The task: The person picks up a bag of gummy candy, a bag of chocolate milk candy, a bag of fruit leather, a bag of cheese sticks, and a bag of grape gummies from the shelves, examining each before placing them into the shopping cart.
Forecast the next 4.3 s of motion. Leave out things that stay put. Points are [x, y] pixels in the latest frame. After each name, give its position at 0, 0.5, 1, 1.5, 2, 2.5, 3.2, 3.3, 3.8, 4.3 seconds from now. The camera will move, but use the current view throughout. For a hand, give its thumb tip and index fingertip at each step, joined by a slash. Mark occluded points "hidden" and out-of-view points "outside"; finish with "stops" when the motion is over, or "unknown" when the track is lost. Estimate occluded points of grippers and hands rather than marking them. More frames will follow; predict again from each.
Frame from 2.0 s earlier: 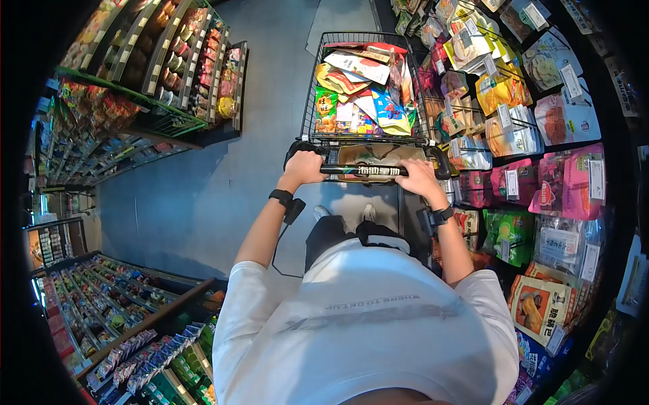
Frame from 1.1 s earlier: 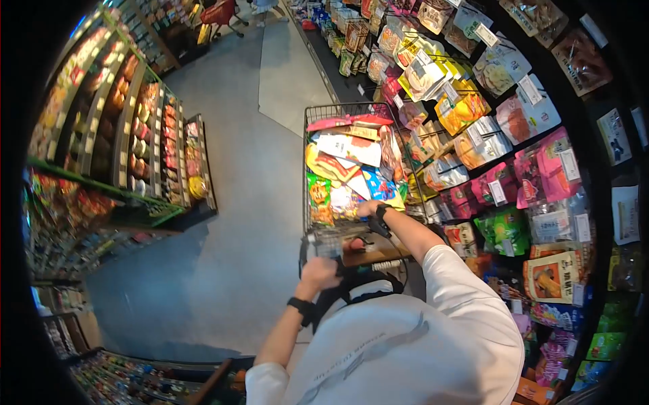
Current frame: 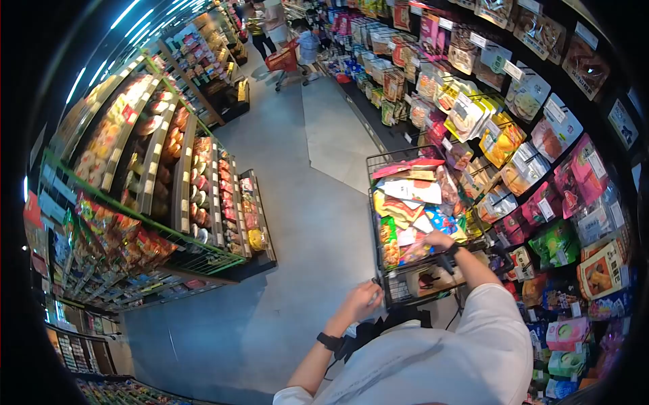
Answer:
yellow gummy candy bag: [414, 246] [333, 252] [254, 210] [274, 105] [273, 55] [269, 27] [298, 14] [297, 15] [287, 9] [295, 9]
left hand: [381, 296]/[380, 293] [295, 295]/[295, 293] [268, 235]/[271, 238] [276, 133]/[280, 134] [288, 78]/[292, 79] [287, 52]/[291, 52] [300, 32]/[300, 34] [302, 34]/[302, 38] [295, 25]/[296, 27] [298, 26]/[298, 28]
right hand: [417, 244]/[423, 245] [404, 241]/[412, 248] [317, 235]/[325, 239] [315, 166]/[317, 171] [323, 105]/[323, 108] [319, 71]/[331, 71] [310, 37]/[312, 37] [310, 35]/[311, 35] [301, 27]/[303, 27] [304, 26]/[306, 27]

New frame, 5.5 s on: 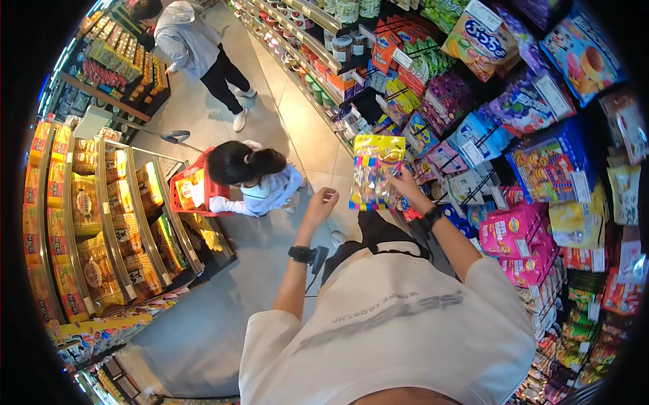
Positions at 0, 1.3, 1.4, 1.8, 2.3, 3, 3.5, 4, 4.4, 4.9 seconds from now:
yellow gummy candy bag: [376, 173] [378, 124] [378, 124] [380, 121] hidden hidden hidden hidden hidden hidden
left hand: [337, 195]/[335, 193] [314, 211]/[312, 214] [315, 212]/[313, 215] [318, 214]/[316, 218] [317, 217]/[314, 221] [363, 197]/[368, 196] outside/[494, 404] outside outside outside
right hand: [387, 173]/[388, 166] [386, 124]/[397, 122] [386, 123]/[396, 122] [384, 117]/[388, 125] [391, 125]/[397, 132] [419, 262]/[414, 262] [394, 370]/[390, 365] outside/[374, 403] [370, 404]/[371, 400] outside

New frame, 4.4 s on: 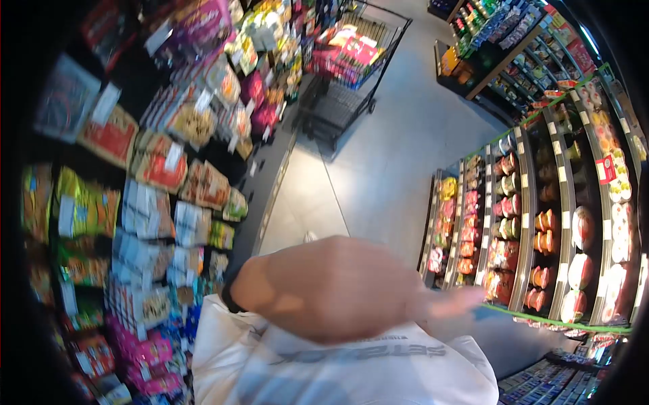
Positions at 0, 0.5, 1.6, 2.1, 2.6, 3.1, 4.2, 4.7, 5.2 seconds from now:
white and tan chocolate milk candy bag: hidden hidden hidden hidden hidden [357, 54] [360, 51] [424, 210] [343, 359]
left hand: [401, 323]/[441, 301] [367, 61]/[371, 63] [335, 42]/[332, 42] [361, 34]/[356, 40] [372, 35]/[368, 43] [377, 39]/[372, 47] [392, 92]/[387, 97] [434, 200]/[420, 218] [357, 357]/[345, 362]
right hand: [401, 298]/[396, 297] [428, 171]/[423, 172] [353, 27]/[350, 25] [357, 49]/[358, 53] [357, 53]/[352, 54] [356, 57]/[357, 58] [366, 41]/[365, 43] [415, 187]/[412, 189] [341, 347]/[339, 346]

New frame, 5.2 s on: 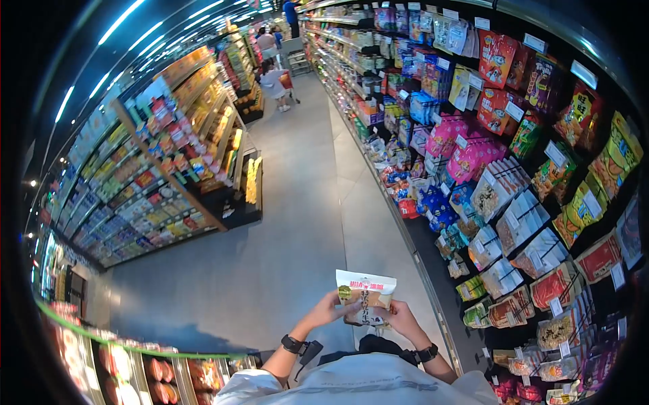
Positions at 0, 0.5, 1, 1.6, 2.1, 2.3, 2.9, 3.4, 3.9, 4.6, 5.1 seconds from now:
white and tan chocolate milk candy bag: [365, 298] [335, 168] [324, 104] [358, 65] [368, 46] [371, 42] stops
left hand: [359, 308]/[360, 295] [331, 162]/[334, 166] [319, 104]/[323, 106] [356, 67]/[359, 69] [368, 44]/[372, 47] [370, 41]/[373, 43] stops
right hand: [375, 309]/[372, 306] [352, 189]/[353, 193] [336, 121]/[338, 124] [360, 85]/[361, 85] [375, 77]/[374, 78] [375, 77]/[374, 78] [379, 76]/[378, 77] stops

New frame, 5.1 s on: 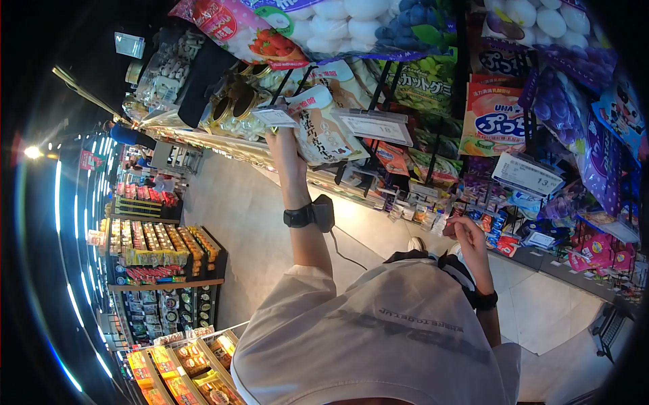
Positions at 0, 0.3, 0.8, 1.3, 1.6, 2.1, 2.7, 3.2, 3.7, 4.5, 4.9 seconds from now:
white and tan chocolate milk candy bag: [320, 128] [323, 119] [323, 105] [329, 115] [324, 109] [324, 109] hidden hidden hidden hidden hidden
left hand: [286, 110]/[282, 103] [289, 105]/[285, 101] [322, 113]/[321, 109] [328, 136]/[332, 133] [329, 145]/[331, 137] [443, 238]/[450, 232] unknown
right hand: [458, 224]/[450, 223] [456, 226]/[448, 226] [460, 231]/[452, 230] [450, 256]/[444, 253] [460, 282]/[453, 278] [509, 366]/[504, 361] outside unknown

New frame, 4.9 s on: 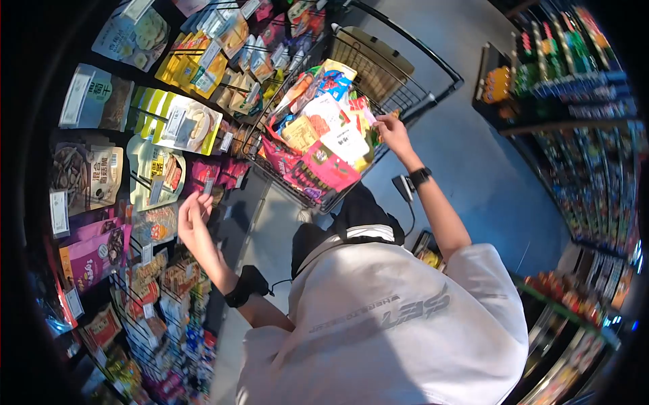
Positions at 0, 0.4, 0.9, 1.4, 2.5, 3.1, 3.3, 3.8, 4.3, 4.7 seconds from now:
pink candy bag with blue logo: [367, 116] [360, 110] [361, 104] [293, 195] outside outside outside outside outside [197, 396]
left hand: [192, 201]/[196, 193] [218, 255]/[222, 252] [243, 288]/[245, 281] [277, 353]/[274, 345] outside outside outside outside outside [194, 398]/[196, 395]
right hand: [380, 122]/[376, 119] [359, 113]/[357, 108] [368, 97]/[364, 95] [336, 188]/[324, 179] outside outside outside outside outside [194, 398]/[194, 396]

